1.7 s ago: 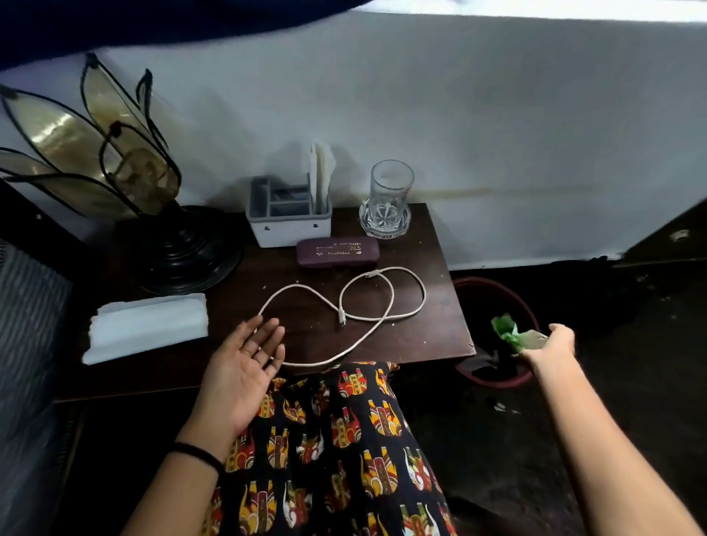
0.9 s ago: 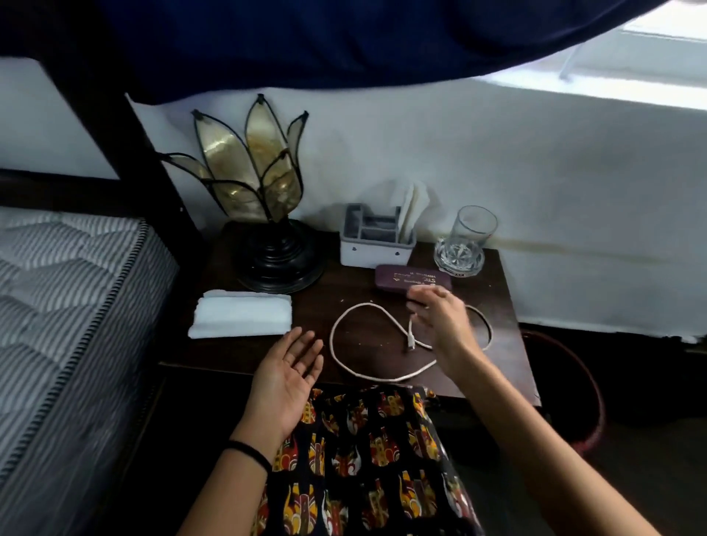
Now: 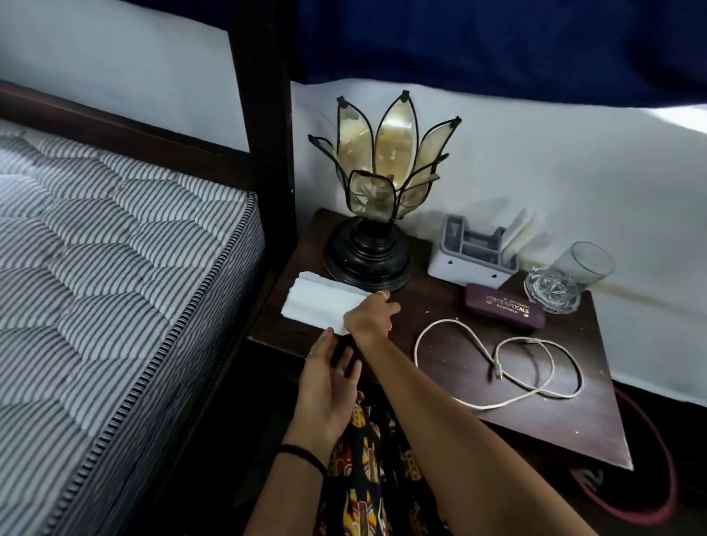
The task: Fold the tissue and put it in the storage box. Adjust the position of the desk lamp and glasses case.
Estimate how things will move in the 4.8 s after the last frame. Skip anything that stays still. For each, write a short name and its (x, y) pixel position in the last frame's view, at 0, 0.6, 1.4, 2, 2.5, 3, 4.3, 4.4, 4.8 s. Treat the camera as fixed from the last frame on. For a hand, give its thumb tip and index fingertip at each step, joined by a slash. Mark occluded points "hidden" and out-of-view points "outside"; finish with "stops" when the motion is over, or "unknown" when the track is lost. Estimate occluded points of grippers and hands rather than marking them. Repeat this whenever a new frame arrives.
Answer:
white paper tissue: (323, 303) (394, 311) (451, 346) (492, 280) (479, 215) (464, 216) stops
lotus-shaped desk lamp: (376, 212) (376, 212) (376, 212) (376, 212) (376, 212) (376, 212) (370, 214) (367, 214) (360, 213)
left hand: (334, 333)/(339, 325) (348, 318)/(346, 328) (391, 344)/(416, 356) (409, 353)/(417, 340) (398, 345)/(405, 334) (389, 340)/(393, 326) (385, 230)/(364, 224) (382, 230)/(361, 223) (376, 231)/(353, 223)
right hand: (353, 320)/(380, 300) (415, 329)/(420, 313) (504, 328)/(487, 326) (475, 281)/(479, 277) (473, 219)/(477, 221) (454, 220)/(480, 204) (364, 304)/(401, 253) (361, 303)/(398, 254) (354, 298)/(391, 254)

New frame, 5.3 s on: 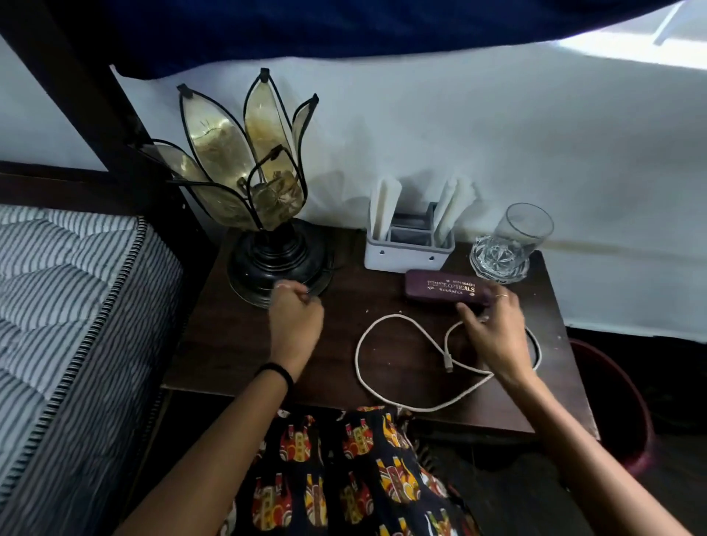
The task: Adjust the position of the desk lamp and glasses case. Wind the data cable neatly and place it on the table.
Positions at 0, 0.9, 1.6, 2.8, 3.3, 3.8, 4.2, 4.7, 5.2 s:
maroon glasses case: (451, 287) (405, 287) (420, 292) stops
white data cable: (446, 359) (446, 359) (444, 358) (639, 500) (602, 511) outside outside (645, 457) (561, 463)
left hand: (311, 298)/(307, 288) (361, 296)/(359, 276) (382, 310)/(388, 296) outside outside (676, 418)/(686, 376) (693, 449)/outside outside (625, 327)/(652, 273)
right hand: (459, 306)/(481, 282) (432, 305)/(446, 280) (452, 344)/(442, 333) (669, 339)/(687, 295) (514, 512)/(475, 491) outside outside (581, 439)/(573, 452) outside/(504, 535)

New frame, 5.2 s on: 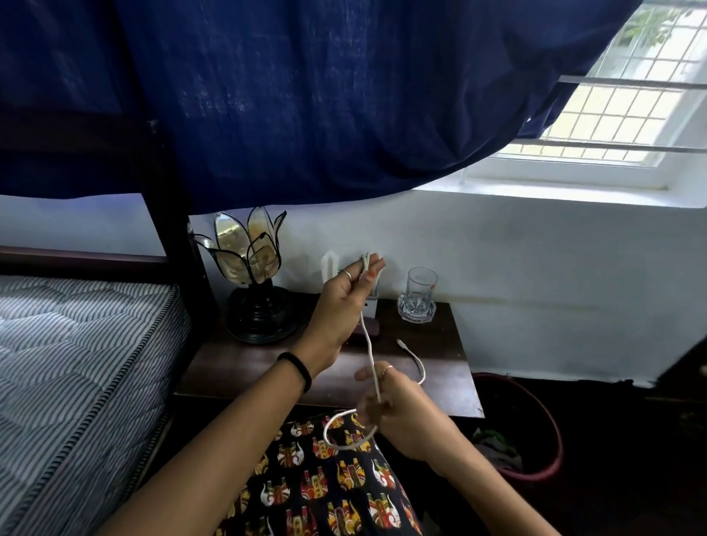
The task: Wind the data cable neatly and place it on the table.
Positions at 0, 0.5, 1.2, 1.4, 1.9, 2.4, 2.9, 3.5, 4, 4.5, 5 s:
white data cable: (366, 329) (385, 311) (397, 306) (391, 290) (371, 247) (382, 268) (401, 298) (410, 291) (385, 278) (373, 292) (389, 315)
left hand: (375, 272)/(385, 256) (379, 308)/(388, 311) (393, 280)/(413, 297) (383, 258)/(413, 274) (359, 210)/(380, 199) (390, 272)/(403, 260) (398, 252)/(410, 307) (403, 252)/(439, 271) (382, 244)/(403, 247) (393, 303)/(395, 291) (382, 280)/(406, 309)
right hand: (375, 405)/(354, 377) (395, 314)/(392, 332) (409, 267)/(394, 274) (421, 257)/(398, 268) (372, 373)/(358, 351) (370, 344)/(373, 353) (408, 270)/(399, 269) (433, 257)/(410, 271) (374, 376)/(367, 356) (409, 316)/(405, 309) (419, 272)/(407, 270)

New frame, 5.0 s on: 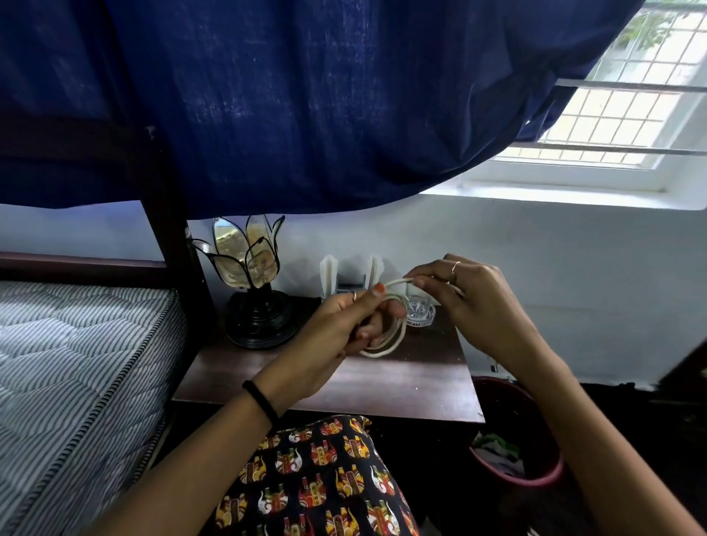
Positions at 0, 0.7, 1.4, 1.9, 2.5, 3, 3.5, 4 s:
white data cable: (387, 320) (382, 303) (381, 313) (372, 312) (361, 310) (360, 315) (368, 323) (362, 326)
left hand: (380, 286)/(404, 315) (355, 268)/(376, 289) (363, 282)/(369, 314) (358, 285)/(368, 319) (348, 282)/(356, 317) (341, 286)/(354, 312) (353, 293)/(366, 319) (341, 301)/(355, 324)
right hand: (417, 277)/(405, 275) (408, 309)/(394, 314) (405, 318)/(396, 312) (394, 319)/(390, 305) (361, 349)/(350, 340) (359, 374)/(341, 348) (353, 358)/(399, 308) (354, 358)/(354, 348)

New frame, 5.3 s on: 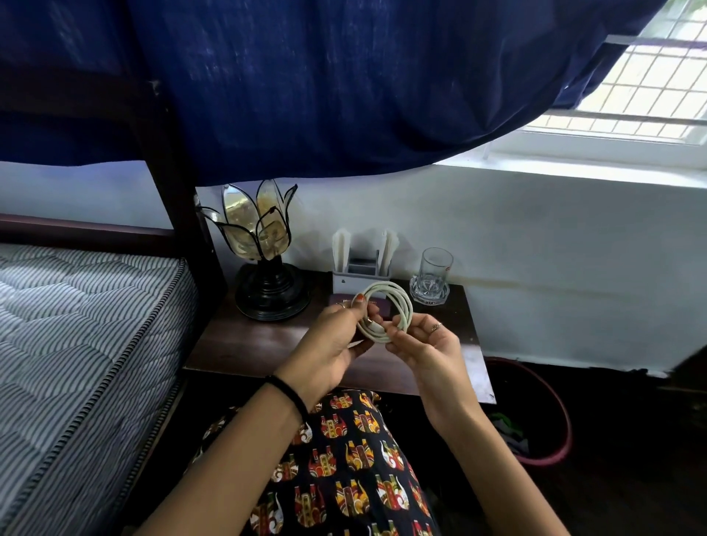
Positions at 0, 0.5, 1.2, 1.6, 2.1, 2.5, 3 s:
white data cable: (384, 312) (388, 329) (409, 336) (414, 323) (423, 318) (427, 323) (420, 324)
left hand: (364, 299)/(378, 309) (374, 323)/(384, 325) (399, 335)/(398, 329) (405, 327)/(406, 319) (411, 320)/(410, 311) (414, 322)/(414, 313) (412, 319)/(408, 314)
right hand: (385, 329)/(388, 318) (393, 343)/(394, 326) (413, 349)/(416, 336) (422, 329)/(427, 322) (428, 325)/(434, 313) (431, 332)/(440, 323) (428, 327)/(434, 320)

